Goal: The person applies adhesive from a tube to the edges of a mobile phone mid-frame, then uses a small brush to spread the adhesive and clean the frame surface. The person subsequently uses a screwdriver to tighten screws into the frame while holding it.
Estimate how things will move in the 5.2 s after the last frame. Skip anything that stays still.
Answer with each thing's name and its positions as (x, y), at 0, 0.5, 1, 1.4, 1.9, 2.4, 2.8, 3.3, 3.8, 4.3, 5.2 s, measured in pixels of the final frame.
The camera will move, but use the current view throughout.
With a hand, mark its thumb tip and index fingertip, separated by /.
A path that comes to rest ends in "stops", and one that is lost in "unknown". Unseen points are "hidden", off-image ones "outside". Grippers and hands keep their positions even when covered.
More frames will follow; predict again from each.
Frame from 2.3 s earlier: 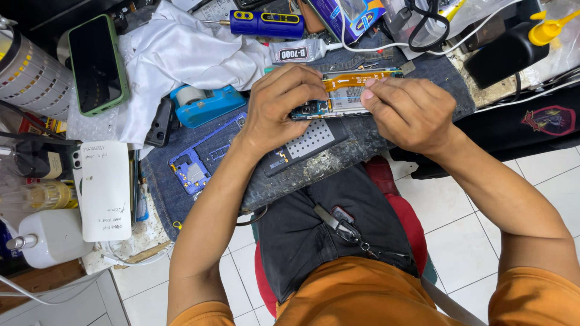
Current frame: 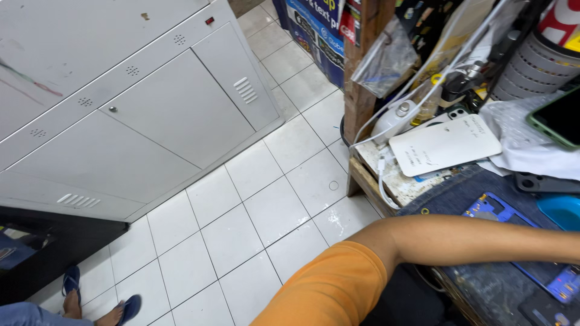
blue phone mid-frame: (524, 246) (524, 246) (524, 246) (524, 246) (560, 292) (550, 293) (547, 289) (535, 281) stops
white tempered glass package: (445, 145) (445, 145) (445, 145) (445, 145) (445, 145) (445, 145) (445, 145) (449, 180) (431, 151) (397, 155) (454, 182)
right hand: (476, 258)/(489, 244) outside outside outside outside outside outside outside outside outside outside

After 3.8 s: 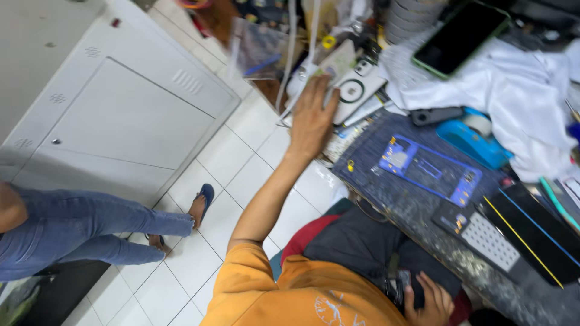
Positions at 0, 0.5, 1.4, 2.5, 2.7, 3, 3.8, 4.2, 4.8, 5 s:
blue phone mid-frame: (430, 170) (430, 170) (430, 170) (423, 165) (424, 166) (426, 165) (424, 157) (423, 163) (426, 164) (430, 165)
white tempered glass package: (328, 72) (299, 84) (338, 94) (338, 101) stops
left hand: (329, 107)/(336, 88) (319, 92)/(325, 77) (378, 128)/(387, 115) (393, 179)/(401, 113) (393, 181)/(402, 115) (393, 179)/(402, 116) (397, 156)/(393, 108) (403, 161)/(409, 144) (419, 172)/(424, 160) (418, 170)/(420, 162)

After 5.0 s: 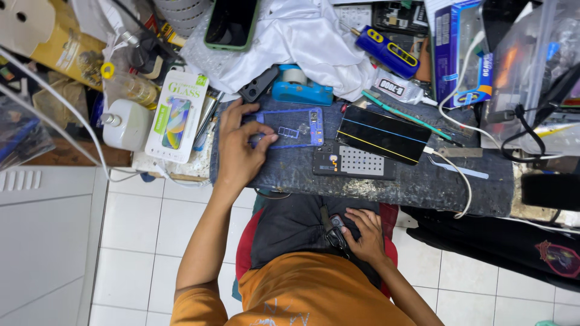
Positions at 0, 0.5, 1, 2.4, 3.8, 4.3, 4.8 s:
B-7000 adhesive tube: (399, 89) (399, 89) (403, 87) (356, 203) (329, 207) (330, 212) (331, 215)
small white tube cap: (430, 101) hidden hidden hidden (309, 188) (310, 194) (307, 197)
left hand: (274, 139)/(269, 132) (319, 161)/(314, 161) (310, 158)/(306, 155) (313, 178)/(306, 174) (306, 184)/(299, 182) (313, 189)/(307, 189) (307, 193)/(301, 193)
right hand: (343, 229)/(346, 215) (430, 110)/(438, 92) (415, 109)/(428, 86) (336, 201)/(337, 183) (329, 208)/(327, 200) (332, 209)/(327, 207) (336, 212)/(330, 213)

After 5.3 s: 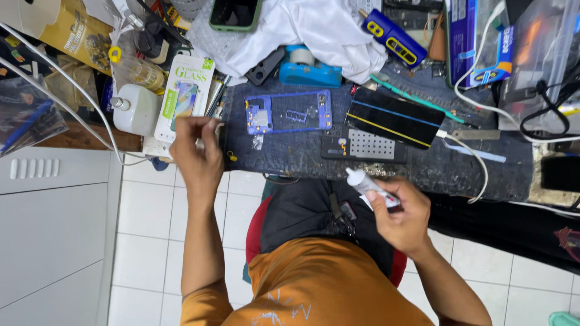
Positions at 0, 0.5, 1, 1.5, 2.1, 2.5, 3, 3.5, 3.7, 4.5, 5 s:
B-7000 adhesive tube: (372, 188) (372, 182) (358, 174) (354, 172) (354, 173) (354, 174) (361, 173) (362, 192) (356, 197) (356, 196) (367, 188)
small white tube cap: (218, 125) (230, 139) (230, 139) (230, 139) (230, 139) (230, 139) (230, 139) (230, 139) (230, 139) (230, 139) hidden
tiny thin phone button strip: hidden hidden (316, 159) (315, 160) (316, 161) (316, 162) (318, 159) (323, 164) (323, 169) (324, 169) hidden
left hand: (209, 121)/(207, 125) (281, 145)/(276, 139) (313, 161)/(310, 152) (312, 161)/(310, 149) (313, 161)/(311, 149) (313, 162)/(310, 150) (315, 163)/(308, 147) (322, 163)/(306, 156) (323, 167)/(309, 164) (326, 168)/(314, 166) (235, 139)/(204, 126)
right hand: (370, 194)/(376, 187) (369, 188)/(372, 174) (355, 176)/(356, 166) (351, 174)/(353, 166) (350, 175)/(353, 168) (350, 174)/(354, 168) (356, 174)/(360, 167) (357, 192)/(368, 183) (349, 195)/(361, 187) (350, 194)/(361, 187) (361, 189)/(371, 180)

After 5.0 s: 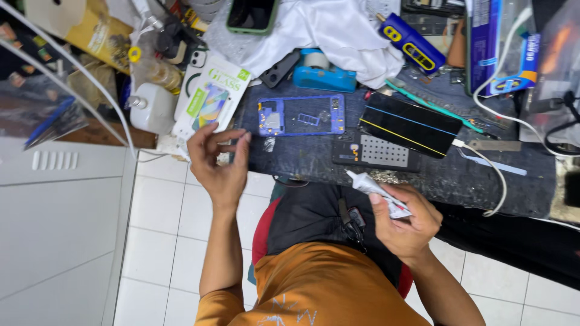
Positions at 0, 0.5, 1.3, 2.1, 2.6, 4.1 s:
B-7000 adhesive tube: (380, 194) (376, 193) (364, 196) (366, 197) (368, 197) (369, 185)
left hand: (248, 139)/(218, 126) (237, 139)/(226, 125) (310, 189)/(293, 165) (312, 189)/(297, 165) (312, 189)/(297, 164) (303, 181)/(296, 155)
right hand: (373, 194)/(384, 185) (367, 192)/(376, 182) (361, 197)/(359, 187) (362, 198)/(360, 188) (363, 198)/(361, 188) (361, 187)/(372, 183)

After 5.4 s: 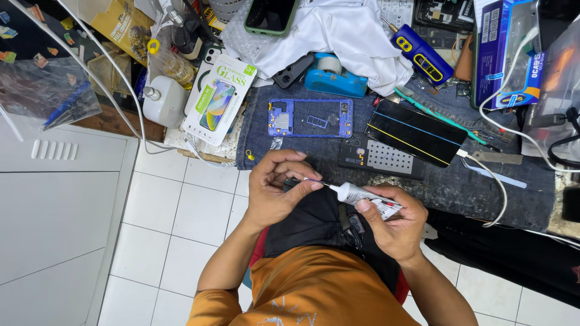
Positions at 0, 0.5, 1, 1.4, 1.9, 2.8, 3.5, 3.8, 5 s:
B-7000 adhesive tube: (367, 200) (377, 187) (378, 179) (384, 182) (357, 209) (429, 86) stops
tiny thin phone button strip: (314, 180) hidden hidden hidden hidden (325, 174) (337, 195) hidden hidden
left hand: (315, 185)/(302, 156) (327, 187)/(324, 159) (326, 179)/(315, 150) (320, 182)/(310, 152) (326, 193)/(316, 162) (324, 176)/(306, 144) (335, 201)/(325, 155) (340, 206)/(341, 162) (291, 140)/(259, 103)
right hand: (359, 202)/(367, 190) (364, 192)/(371, 184) (364, 186)/(372, 180) (369, 186)/(376, 181) (349, 214)/(349, 188) (338, 178)/(332, 169) (349, 196)/(345, 187) (351, 196)/(352, 188) (297, 107)/(296, 103)

